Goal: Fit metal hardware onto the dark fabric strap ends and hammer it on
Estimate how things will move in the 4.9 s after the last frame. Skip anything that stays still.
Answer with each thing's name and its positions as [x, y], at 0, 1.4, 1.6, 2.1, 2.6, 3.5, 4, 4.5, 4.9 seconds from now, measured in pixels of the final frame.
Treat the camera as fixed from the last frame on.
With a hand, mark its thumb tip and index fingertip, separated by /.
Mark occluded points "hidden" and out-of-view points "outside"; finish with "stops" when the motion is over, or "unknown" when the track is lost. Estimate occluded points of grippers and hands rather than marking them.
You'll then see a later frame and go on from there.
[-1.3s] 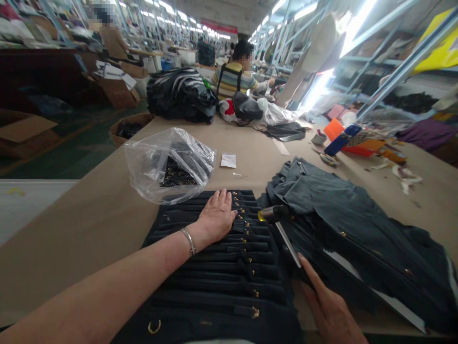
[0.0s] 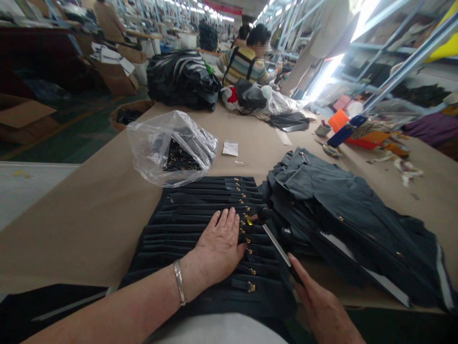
mallet with yellow tip and metal shaft: [276, 245] [279, 263] [297, 258] [286, 261] [286, 264] [278, 236] [278, 242] [290, 246] [284, 263]
fanned stack of dark zippered panels: [208, 244] [208, 244] [208, 244] [208, 244] [208, 244] [204, 234] stops
left hand: [247, 243]/[238, 216] [246, 245]/[239, 217] [245, 233]/[243, 218] [239, 229]/[241, 235] [259, 285]/[257, 252] [243, 273]/[244, 234] [237, 252]/[237, 228] stops
right hand: [297, 285]/[290, 256] [307, 311]/[299, 278] [311, 305]/[309, 273] [302, 308]/[299, 276] [306, 319]/[301, 285] [297, 278]/[291, 250] [300, 292]/[295, 262] [299, 291]/[296, 260] [302, 310]/[297, 278]

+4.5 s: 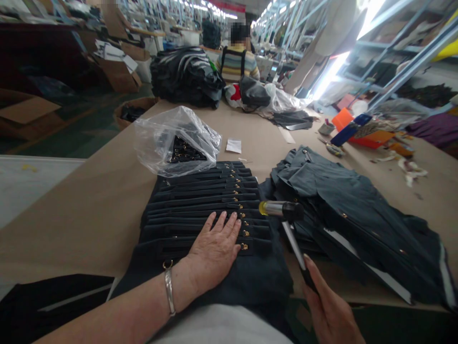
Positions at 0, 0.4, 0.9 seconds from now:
mallet with yellow tip and metal shaft: [293, 241] [288, 257] [270, 275]
right hand: [302, 284]/[299, 254] [305, 302]/[300, 271] [303, 327]/[291, 292]

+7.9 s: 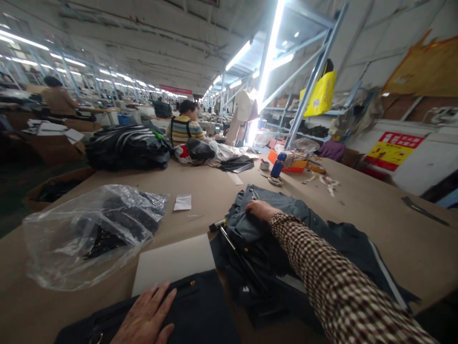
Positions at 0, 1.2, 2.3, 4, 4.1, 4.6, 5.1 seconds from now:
dark fabric panel with zipper: [286, 229] [304, 258] outside [169, 318] stops
dark fabric panel with zipper: hidden hidden [259, 260] hidden [293, 237] [324, 246] outside
left hand: [166, 321]/[178, 292] [171, 318]/[177, 287] outside [164, 321]/[192, 300] [164, 322]/[192, 301] [175, 320]/[193, 301] unknown
right hand: [248, 212]/[248, 208] [299, 254]/[299, 261] outside unknown

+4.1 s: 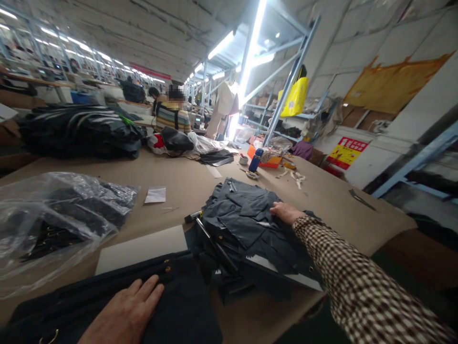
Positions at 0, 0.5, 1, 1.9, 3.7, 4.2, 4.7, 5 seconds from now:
dark fabric panel with zipper: [263, 225] [287, 229] outside outside outside stops
dark fabric panel with zipper: hidden hidden [283, 235] [283, 235] [306, 241] [240, 258] outside hidden
left hand: [130, 314]/[163, 291] [143, 310]/[163, 290] unknown
right hand: [273, 213]/[274, 213] [289, 189]/[284, 192] [156, 302]/[149, 303] [179, 282]/[186, 294] [331, 234]/[331, 235] [224, 274]/[222, 277] [173, 277]/[154, 287] [166, 264]/[171, 266]

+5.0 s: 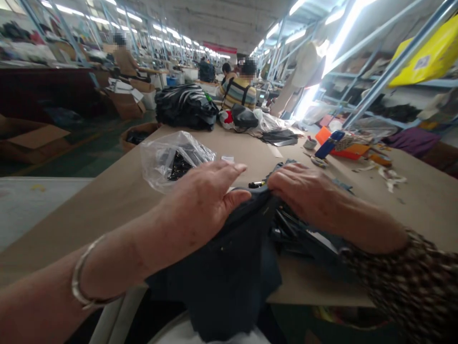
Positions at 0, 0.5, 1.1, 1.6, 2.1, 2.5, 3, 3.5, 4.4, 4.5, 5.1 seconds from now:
dark fabric panel with zipper: [233, 263] [240, 275] [212, 263] [219, 230] stops
dark fabric panel with zipper: hidden hidden [321, 200] [321, 200] [307, 199] [312, 192] [333, 206] [332, 224] [321, 225] [319, 226] [269, 234]
right hand: [271, 195]/[271, 198] [291, 260]/[276, 241] [249, 220]/[252, 228] [262, 214]/[260, 213] [309, 190]/[307, 185] [332, 187]/[326, 188] [332, 236]/[321, 237] [325, 259]/[319, 263] [317, 208]/[306, 210] [315, 210]/[303, 210] unknown

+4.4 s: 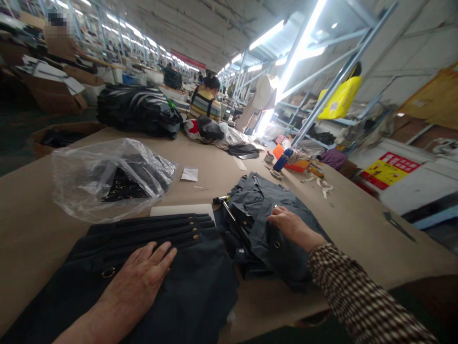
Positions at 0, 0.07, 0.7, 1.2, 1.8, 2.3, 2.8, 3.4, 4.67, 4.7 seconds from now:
dark fabric panel with zipper: [281, 239] [279, 240] [205, 325] [154, 333] [157, 309] [172, 275] stops
dark fabric panel with zipper: hidden hidden hidden [288, 222] [288, 222] [288, 222] [284, 225] [311, 222] [170, 328] [174, 317]
left hand: [161, 266]/[176, 253] [161, 267]/[176, 254] [164, 333]/[202, 283] [120, 269]/[106, 290] [146, 248]/[148, 249] [180, 286]/[190, 257] [179, 286]/[191, 257] [181, 284]/[190, 257] [207, 234]/[211, 223] [205, 232]/[211, 216]

